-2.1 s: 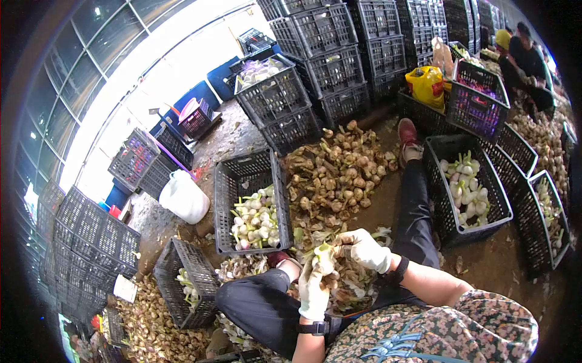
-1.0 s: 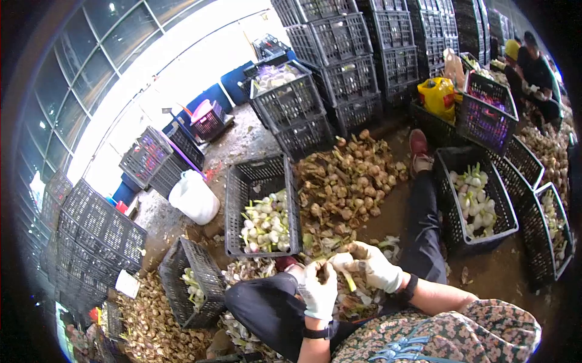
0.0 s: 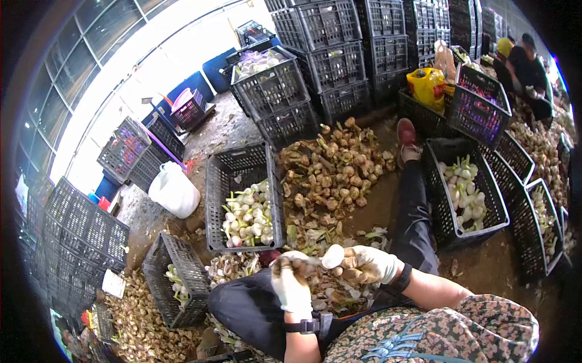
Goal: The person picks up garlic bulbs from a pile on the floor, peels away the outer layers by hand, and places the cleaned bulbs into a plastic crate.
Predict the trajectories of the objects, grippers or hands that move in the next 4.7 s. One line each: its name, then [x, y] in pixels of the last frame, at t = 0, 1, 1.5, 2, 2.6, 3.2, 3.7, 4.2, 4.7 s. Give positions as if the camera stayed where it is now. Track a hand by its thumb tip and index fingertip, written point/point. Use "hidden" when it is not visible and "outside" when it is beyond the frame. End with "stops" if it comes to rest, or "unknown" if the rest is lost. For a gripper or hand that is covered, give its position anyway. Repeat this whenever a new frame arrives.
garlic bulb: [333, 256] [339, 236] hidden hidden hidden hidden hidden hidden hidden
garlic bulb: hidden hidden [315, 235] [313, 253] [310, 257] [309, 260] [328, 263] [324, 253] [320, 259]
left hand: [286, 258]/[288, 256] [333, 248]/[323, 236] [325, 242]/[301, 226] [320, 259]/[302, 247] [321, 265]/[298, 252] [322, 267]/[294, 257] [308, 275]/[320, 256] [326, 263]/[314, 251] [304, 261]/[302, 259]
right hand: [342, 259]/[330, 261] [326, 219]/[321, 210] [318, 225]/[313, 225] [322, 253]/[312, 243] [322, 262]/[314, 244] [328, 256]/[319, 248] [329, 244]/[320, 240] [334, 267]/[324, 241] [340, 276]/[325, 245]

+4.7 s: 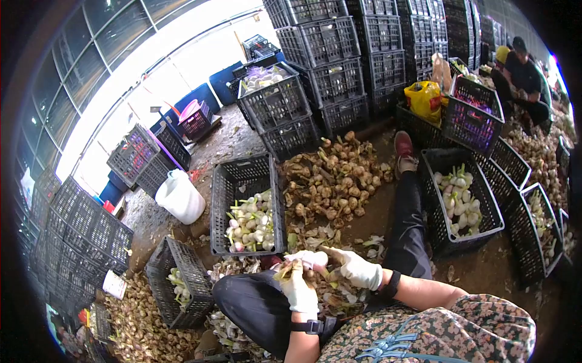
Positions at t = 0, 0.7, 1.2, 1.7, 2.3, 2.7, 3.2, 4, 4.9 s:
garlic bulb: [316, 260] [327, 250] [322, 256] [330, 248] [332, 257] [255, 211] hidden hidden hidden
garlic bulb: hidden hidden hidden hidden hidden [342, 211] [315, 231] [314, 251] [305, 258]
left hand: [301, 259]/[299, 257] [326, 254]/[318, 249] [305, 251]/[307, 251] [302, 251]/[301, 249] [332, 251]/[328, 245] [276, 235]/[284, 229] [321, 239]/[312, 231] [317, 258]/[304, 245] [307, 269]/[294, 250]
right hand: [335, 275]/[321, 246] [339, 270]/[331, 241] [336, 266]/[330, 243] [347, 252]/[339, 255] [345, 259]/[337, 259] [344, 220]/[342, 211] [330, 217]/[325, 217] [329, 251]/[321, 243] [341, 244]/[335, 224]

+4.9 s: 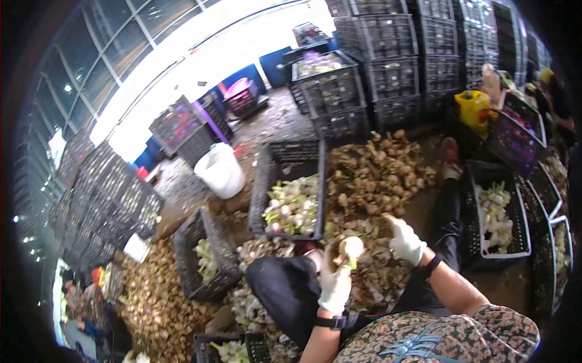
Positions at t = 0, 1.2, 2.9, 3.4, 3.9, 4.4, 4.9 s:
garlic bulb: [351, 248] [375, 250] hidden hidden hidden hidden hidden
garlic bulb: hidden hidden [359, 218] [371, 228] [372, 244] [373, 248] [380, 239]
left hand: [351, 259]/[341, 237] [355, 247]/[356, 246] [363, 228]/[342, 214] [376, 232]/[363, 218] [362, 240]/[372, 237] [378, 260]/[364, 234] [367, 249]/[363, 241]
right hand: [385, 239]/[382, 219] [379, 250]/[374, 240] [369, 213]/[366, 214] [376, 221]/[371, 222] [395, 238]/[386, 231] [392, 234]/[395, 216] [381, 244]/[378, 231]

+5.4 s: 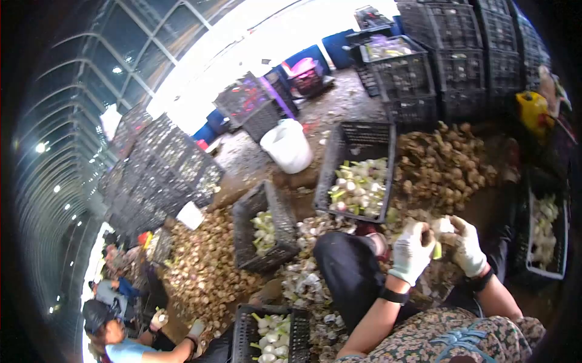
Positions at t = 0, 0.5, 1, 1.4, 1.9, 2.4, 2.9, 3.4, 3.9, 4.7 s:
garlic bulb: [442, 230] [442, 231] [461, 223] [463, 239] [538, 206] hidden hidden hidden hidden hidden
garlic bulb: hidden hidden hidden hidden hidden [449, 193] [442, 215] [445, 224] [447, 228] [450, 231]
left hand: [430, 232]/[425, 227] [413, 228]/[419, 225] [453, 233]/[446, 216] [457, 230]/[456, 228] [439, 236]/[429, 219] [438, 222]/[424, 215] [444, 219]/[439, 207] [443, 231]/[433, 215] [444, 227]/[439, 216] [440, 239]/[438, 227]
right hand: [442, 235]/[440, 222] [441, 247]/[439, 224] [470, 229]/[458, 245] [458, 257]/[455, 266] [529, 209]/[523, 201] [450, 198]/[450, 188] [457, 210]/[449, 216] [453, 226]/[447, 219] [457, 233]/[456, 225] [456, 235]/[454, 223]

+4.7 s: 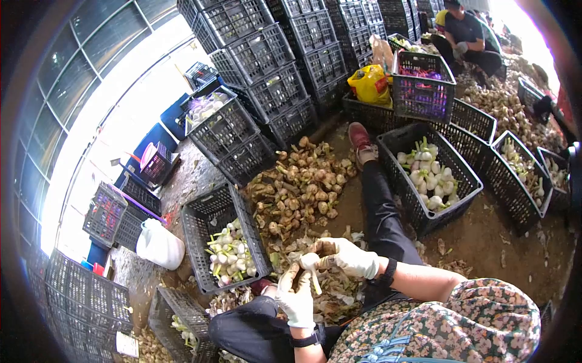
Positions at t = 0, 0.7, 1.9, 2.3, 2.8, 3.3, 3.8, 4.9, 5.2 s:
garlic bulb: hidden hidden [314, 224] [294, 254] [292, 269] [280, 279] [284, 281] [278, 293] [282, 280]
left hand: [306, 273]/[297, 265] [288, 270]/[290, 267] [298, 250]/[288, 247] [303, 259]/[286, 248] [300, 272]/[282, 265] [269, 280]/[268, 270] [297, 285]/[277, 278] [279, 300]/[265, 281] [284, 286]/[268, 274]
right hand: [315, 265]/[308, 255] [316, 270]/[305, 252] [320, 218]/[318, 216] [295, 246]/[293, 246] [299, 267]/[291, 261] [302, 261]/[292, 244] [298, 274]/[286, 266] [300, 241]/[295, 241] [290, 275]/[282, 264]

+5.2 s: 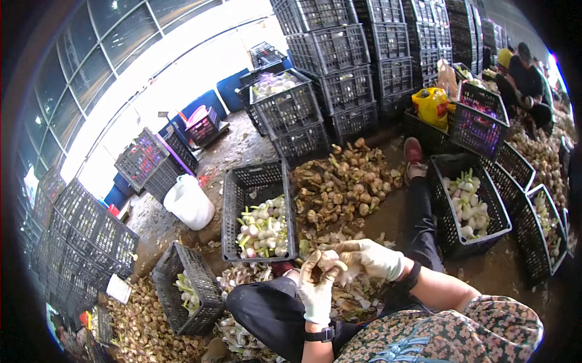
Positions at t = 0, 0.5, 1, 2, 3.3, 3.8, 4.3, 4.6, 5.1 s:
garlic bulb: [328, 260] [344, 257] [354, 257] [348, 255] hidden hidden hidden hidden hidden
garlic bulb: hidden hidden hidden [365, 224] [341, 249] [349, 255] [347, 259] [351, 266] [377, 246]
left hand: [327, 268]/[315, 253] [336, 269]/[331, 259] [345, 263]/[341, 259] [336, 251]/[336, 249] [347, 258]/[334, 246] [349, 258]/[340, 245] [359, 262]/[345, 246] [357, 272]/[345, 250] [367, 256]/[363, 246]
right hand: [341, 257]/[332, 245] [345, 260]/[341, 254] [354, 258]/[352, 247] [365, 276]/[352, 271] [344, 244]/[339, 241] [365, 254]/[361, 248] [365, 255]/[361, 250] [378, 244]/[375, 233] [383, 250]/[377, 237]

